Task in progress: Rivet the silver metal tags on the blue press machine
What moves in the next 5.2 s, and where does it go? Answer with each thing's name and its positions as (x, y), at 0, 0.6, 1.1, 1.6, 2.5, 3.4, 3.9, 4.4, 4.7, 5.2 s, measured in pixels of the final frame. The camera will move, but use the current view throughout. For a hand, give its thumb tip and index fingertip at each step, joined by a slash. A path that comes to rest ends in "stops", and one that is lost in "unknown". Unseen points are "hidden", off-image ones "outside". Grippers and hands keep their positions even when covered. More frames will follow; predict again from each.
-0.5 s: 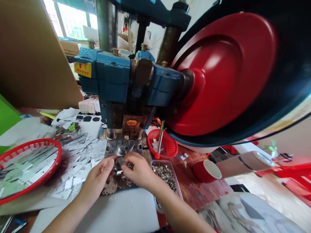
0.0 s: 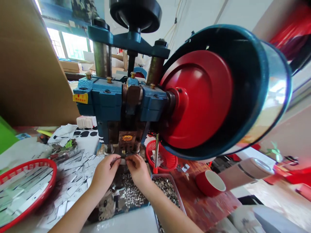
silver metal tag: (123, 161) (124, 153) (124, 158) stops
small dark metal clip: hidden hidden hidden (118, 191) (117, 159) (117, 157) (116, 156) (121, 157) (119, 156) hidden
left hand: (119, 159)/(121, 158) (123, 154)/(125, 150) (112, 183)/(113, 185) (117, 186)/(116, 187) (113, 159)/(114, 158) (113, 156)/(113, 155) (112, 156)/(112, 155) (119, 154)/(120, 154) (119, 155)/(121, 152) (107, 157)/(107, 154)
right hand: (129, 161)/(125, 160) (128, 155)/(126, 151) (138, 173)/(134, 172) (140, 171)/(136, 169) (122, 163)/(121, 158) (128, 159)/(126, 159) (121, 167)/(120, 158) (126, 163)/(124, 158) (122, 165)/(122, 158) (159, 163)/(147, 159)

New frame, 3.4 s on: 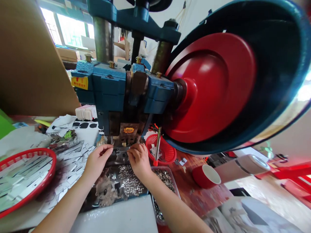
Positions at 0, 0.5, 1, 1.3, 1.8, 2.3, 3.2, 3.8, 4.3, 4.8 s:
silver metal tag: hidden hidden hidden hidden hidden hidden hidden hidden (90, 166) (113, 169)
left hand: (113, 148)/(112, 146) (111, 148)/(112, 147) (119, 146)/(120, 146) (119, 147)/(120, 144) (106, 149)/(106, 146) (85, 182)/(86, 176) (88, 183)/(90, 174) (93, 179)/(92, 171) (84, 164)/(85, 162) (111, 168)/(111, 167)
right hand: (128, 151)/(126, 151) (121, 159)/(120, 150) (126, 155)/(124, 150) (122, 156)/(122, 150) (159, 156)/(146, 152) (135, 150)/(134, 147) (125, 171)/(124, 173) (128, 165)/(126, 167) (126, 150)/(123, 150) (127, 153)/(122, 150)

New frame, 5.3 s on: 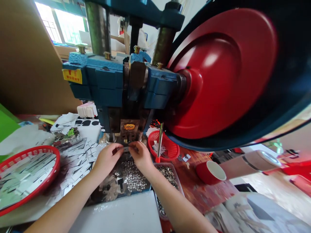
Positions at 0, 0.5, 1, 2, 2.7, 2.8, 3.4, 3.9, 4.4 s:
small dark metal clip: hidden hidden hidden hidden (103, 176) (105, 173) (113, 157) (120, 146) (123, 145)
left hand: (122, 149)/(123, 147) (124, 145)/(127, 141) (124, 144)/(127, 140) (102, 177)/(99, 180) (102, 173)/(103, 173) (104, 174)/(104, 174) (110, 156)/(110, 153) (118, 143)/(117, 142) (122, 144)/(121, 144)
right hand: (131, 148)/(128, 146) (131, 145)/(128, 142) (131, 144)/(128, 140) (139, 160)/(135, 160) (139, 158)/(136, 157) (138, 159)/(136, 159) (127, 146)/(125, 147) (125, 151)/(124, 149) (134, 150)/(125, 146)

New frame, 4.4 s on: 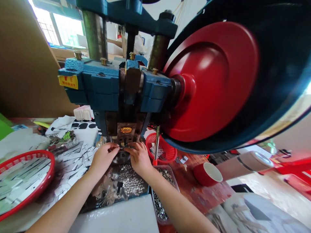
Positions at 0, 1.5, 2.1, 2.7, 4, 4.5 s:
silver metal tag: hidden hidden hidden hidden (101, 151) (122, 151)
left hand: (119, 146)/(119, 146) (115, 160)/(117, 153) (85, 152)/(89, 149) (87, 166)/(97, 155) (95, 156)/(96, 149) (116, 151)/(118, 150)
right hand: (131, 153)/(123, 149) (159, 160)/(148, 160) (136, 149)/(135, 147) (157, 151)/(157, 148) (125, 147)/(123, 146) (128, 149)/(126, 148)

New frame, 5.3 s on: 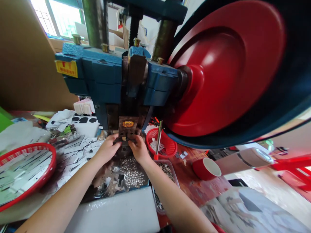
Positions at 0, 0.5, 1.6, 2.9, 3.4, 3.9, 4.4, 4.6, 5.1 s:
small dark metal clip: hidden hidden (115, 153) (114, 142) (119, 144) (120, 141) stops
left hand: (119, 141)/(121, 137) (115, 169)/(116, 164) (112, 152)/(112, 151) (112, 141)/(112, 140) (115, 143)/(117, 142) (117, 140)/(118, 139) (119, 141)/(120, 140) stops
right hand: (131, 142)/(129, 138) (140, 153)/(136, 153) (125, 142)/(123, 144) (124, 145)/(123, 147) (123, 148)/(123, 145) (122, 148)/(124, 147) (130, 145)/(125, 141) (130, 146)/(126, 143) (128, 149)/(122, 145)

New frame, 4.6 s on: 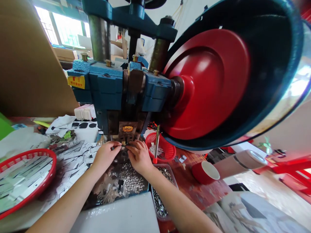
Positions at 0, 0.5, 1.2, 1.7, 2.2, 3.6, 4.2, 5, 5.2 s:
silver metal tag: hidden hidden hidden hidden hidden (88, 158) (101, 173) (99, 176) (100, 172)
left hand: (120, 145)/(121, 145) (120, 146)/(121, 145) (121, 146)/(123, 144) (99, 152)/(100, 148) (89, 153)/(90, 148) (83, 154)/(87, 152) (100, 164)/(104, 163) (102, 166)/(106, 169) (98, 163)/(104, 162)
right hand: (130, 151)/(126, 147) (128, 153)/(122, 149) (128, 151)/(122, 148) (159, 159)/(151, 156) (156, 158)/(153, 153) (132, 186)/(128, 185) (104, 222)/(103, 220) unknown

